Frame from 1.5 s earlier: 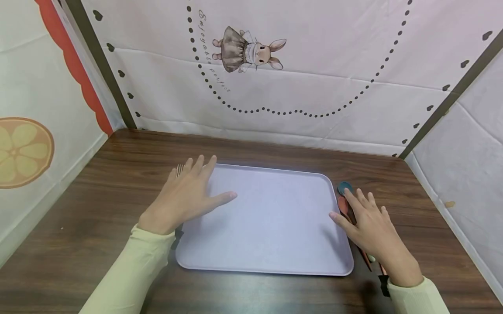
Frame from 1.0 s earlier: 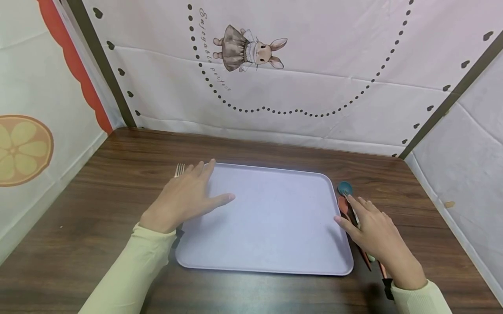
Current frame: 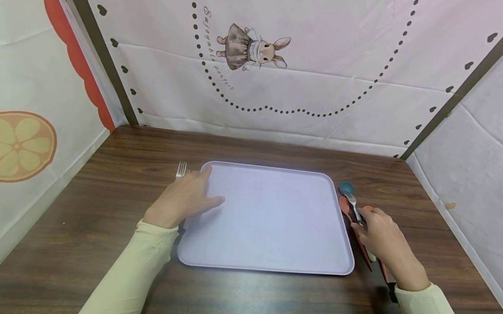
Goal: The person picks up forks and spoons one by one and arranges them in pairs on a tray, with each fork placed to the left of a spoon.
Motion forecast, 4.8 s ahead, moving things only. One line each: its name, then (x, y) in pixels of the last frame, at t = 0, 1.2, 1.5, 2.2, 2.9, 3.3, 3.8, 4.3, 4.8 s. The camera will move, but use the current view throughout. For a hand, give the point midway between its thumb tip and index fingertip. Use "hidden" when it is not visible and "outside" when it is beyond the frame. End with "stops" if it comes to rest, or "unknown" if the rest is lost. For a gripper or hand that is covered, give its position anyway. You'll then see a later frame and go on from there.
fork with pale green handle: (360, 223) (361, 225) (361, 226) (359, 225) (354, 221) (350, 221) (342, 222) (338, 223) (333, 226)
left hand: (206, 181) (190, 192) (187, 191) stops
right hand: (344, 218) (346, 224) (345, 224) (347, 222) (345, 226) (339, 223) (339, 227) (328, 222) (324, 223)

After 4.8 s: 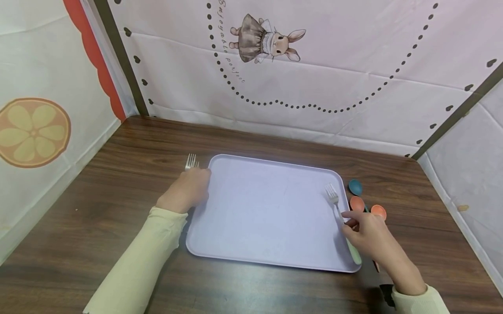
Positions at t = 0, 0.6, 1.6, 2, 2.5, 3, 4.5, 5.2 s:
fork with pale green handle: (343, 223) (338, 221) (333, 219) (333, 219) (330, 218) (325, 216) stops
right hand: (332, 220) (326, 219) (322, 220) (324, 227) (321, 231) (315, 228) (324, 226) (333, 222)

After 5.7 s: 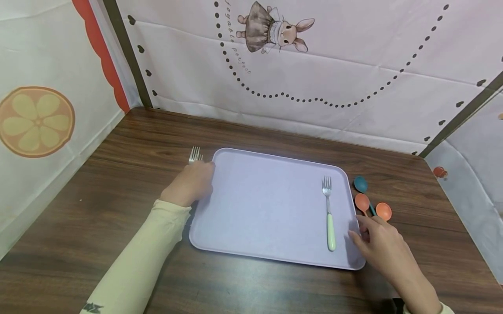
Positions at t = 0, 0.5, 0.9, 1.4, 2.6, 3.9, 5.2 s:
orange plastic spoon: (371, 230) (371, 230) (371, 230) (371, 230) (371, 225) (365, 218) (357, 215)
right hand: (340, 229) (343, 225) (348, 221) (353, 223) (360, 224) (353, 218) (345, 216)

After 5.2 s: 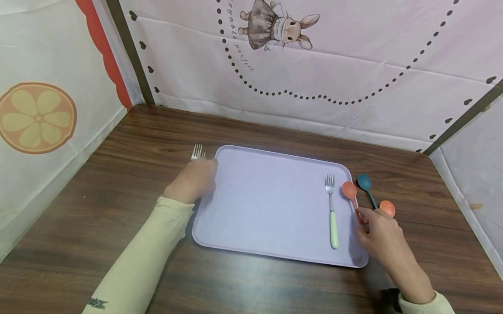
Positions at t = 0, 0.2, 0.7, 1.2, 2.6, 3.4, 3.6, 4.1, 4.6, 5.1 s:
orange plastic spoon: (360, 218) (358, 217) (355, 216) (352, 216) (348, 212) stops
right hand: (348, 219) (346, 218) (343, 216) (339, 217) (335, 211) (346, 211) (348, 211) (353, 213) (360, 217) (365, 220)

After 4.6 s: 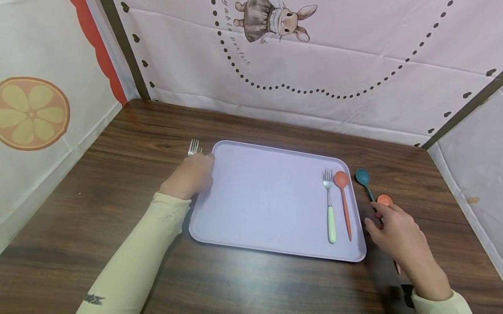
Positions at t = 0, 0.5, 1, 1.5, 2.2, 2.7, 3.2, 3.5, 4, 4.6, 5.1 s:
orange plastic spoon: (391, 233) (391, 233) (391, 233) (391, 233) (391, 232) (391, 231) (388, 229) (384, 227) (380, 226) (374, 220) (367, 218)
right hand: (357, 213) (363, 215) (368, 219) (373, 227) (377, 229) (381, 228) (376, 225) (373, 224) (369, 223) (363, 221) (357, 217)

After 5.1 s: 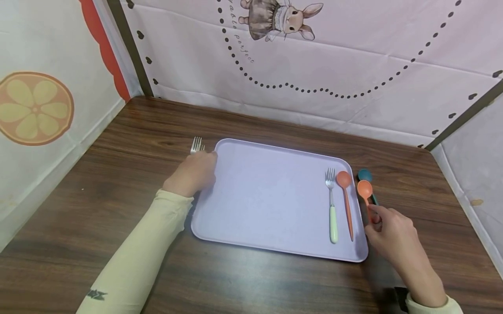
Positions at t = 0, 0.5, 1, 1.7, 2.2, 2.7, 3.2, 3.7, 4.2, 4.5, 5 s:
orange plastic spoon: (370, 219) (365, 217) (363, 217) (354, 221) (351, 218) (348, 208) (340, 209) (330, 211) (327, 204) (324, 204) (316, 206)
right hand: (359, 217) (354, 215) (350, 215) (341, 218) (337, 216) (335, 204) (327, 205) (317, 207) (315, 201) (312, 200) (304, 203)

